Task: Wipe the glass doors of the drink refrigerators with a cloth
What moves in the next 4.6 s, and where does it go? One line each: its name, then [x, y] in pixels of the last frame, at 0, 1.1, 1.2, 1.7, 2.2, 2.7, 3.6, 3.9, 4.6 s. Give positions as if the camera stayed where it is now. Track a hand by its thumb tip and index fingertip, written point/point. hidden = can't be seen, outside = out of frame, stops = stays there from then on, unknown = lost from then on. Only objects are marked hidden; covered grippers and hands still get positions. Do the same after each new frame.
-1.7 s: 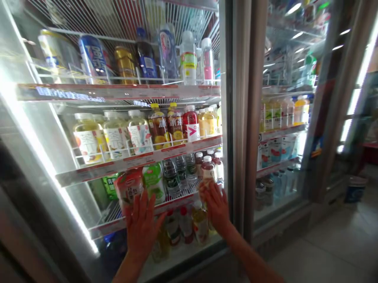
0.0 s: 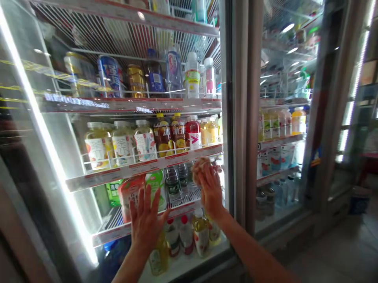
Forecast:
crumpled beige cloth: [202, 169] [197, 158] [199, 157] [208, 145] [160, 173] [159, 177] [125, 195] [117, 201] [91, 212]
left hand: [166, 205]/[160, 191] [165, 191]/[148, 173] unknown
right hand: [209, 178]/[207, 165] [208, 168]/[203, 153] [206, 168]/[200, 154] [202, 167]/[198, 152] [176, 176]/[164, 166] [164, 199]/[153, 190] [136, 218]/[121, 210] [129, 225]/[112, 221] [107, 231]/[93, 226]

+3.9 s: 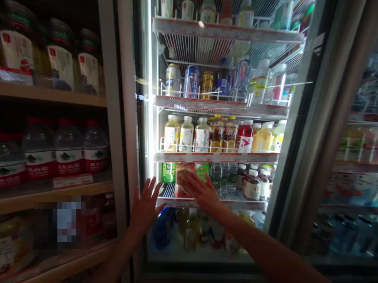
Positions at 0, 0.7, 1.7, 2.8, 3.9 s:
crumpled beige cloth: [184, 177] [170, 178] [196, 195] [157, 157] [230, 177]
left hand: [164, 200]/[161, 183] [172, 203]/[175, 188] [195, 208]/[196, 203] [173, 173]/[168, 160] [219, 182]/[232, 173]
right hand: [191, 197]/[181, 190] [178, 195]/[171, 188] [223, 185]/[218, 173] [222, 186]/[220, 175] [249, 188]/[251, 174]

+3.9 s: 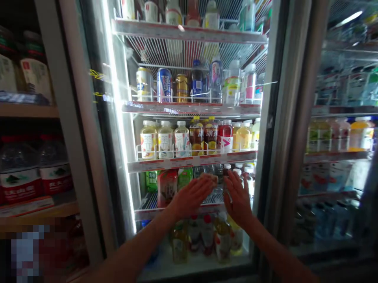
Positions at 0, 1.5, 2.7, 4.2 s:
crumpled beige cloth: [208, 181] [260, 200] [232, 147] [159, 172]
left hand: [198, 187]/[210, 177] [256, 210]/[269, 202] [229, 170]/[240, 157] [162, 190]/[167, 179]
right hand: [228, 190]/[227, 176] [290, 212]/[290, 195] [262, 195]/[262, 178] [210, 199]/[204, 184]

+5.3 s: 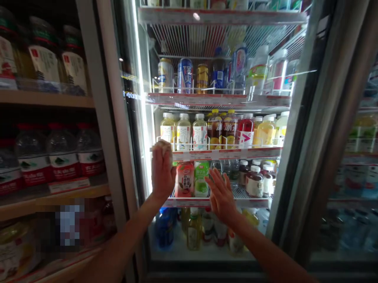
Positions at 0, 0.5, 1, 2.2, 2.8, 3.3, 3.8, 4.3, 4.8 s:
crumpled beige cloth: [162, 150] [174, 154] [276, 149] [229, 162] [230, 170] [232, 181] [261, 189] [266, 199] [250, 185]
left hand: [178, 170]/[172, 156] [171, 178]/[163, 160] [179, 175]/[166, 156] [211, 186]/[209, 169] [218, 196]/[219, 176] [207, 201]/[206, 184] [204, 205]/[203, 190] [199, 210]/[200, 196] [186, 212]/[183, 198]
right hand: [213, 193]/[204, 178] [177, 174]/[172, 164] [262, 165]/[267, 149] [236, 181]/[233, 165] [239, 190]/[233, 175] [238, 201]/[232, 186] [258, 211]/[253, 196] [255, 218]/[252, 202] [238, 212]/[235, 195]

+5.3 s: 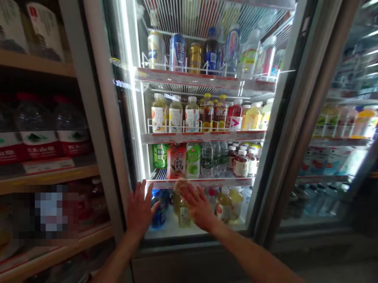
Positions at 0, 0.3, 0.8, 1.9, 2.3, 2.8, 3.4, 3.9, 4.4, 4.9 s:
crumpled beige cloth: [182, 187] [174, 169] [140, 192] [226, 160] [231, 174] [218, 179] [199, 186] [209, 140] [161, 159] [146, 129]
left hand: [157, 197]/[152, 183] [150, 196]/[143, 181] [133, 202]/[129, 185] unknown
right hand: [192, 201]/[182, 188] [180, 195]/[171, 181] [153, 202]/[137, 193] [223, 180]/[220, 167] [225, 187]/[219, 176] [306, 205]/[295, 196] [205, 218]/[199, 195] [212, 159]/[209, 143] [173, 163]/[161, 155] [155, 160]/[141, 149]

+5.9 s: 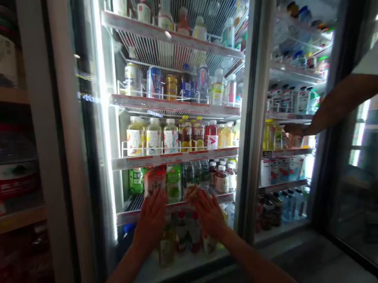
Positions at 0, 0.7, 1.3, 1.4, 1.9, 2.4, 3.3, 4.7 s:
crumpled beige cloth: [192, 193] [235, 188] [227, 182] [229, 169] [174, 195] [144, 219] [185, 180] [190, 162]
left hand: [161, 210]/[170, 193] [183, 213]/[190, 197] [180, 203]/[188, 186] [178, 183]/[184, 166] [159, 201]/[167, 184] [117, 236]/[122, 213] [157, 217]/[166, 197] [136, 223]/[143, 200]
right hand: [202, 201]/[194, 188] [231, 204]/[234, 191] [222, 203]/[227, 190] [221, 190]/[228, 178] [185, 204]/[177, 191] [155, 228]/[142, 217] [190, 204]/[184, 189] [185, 189]/[182, 173]

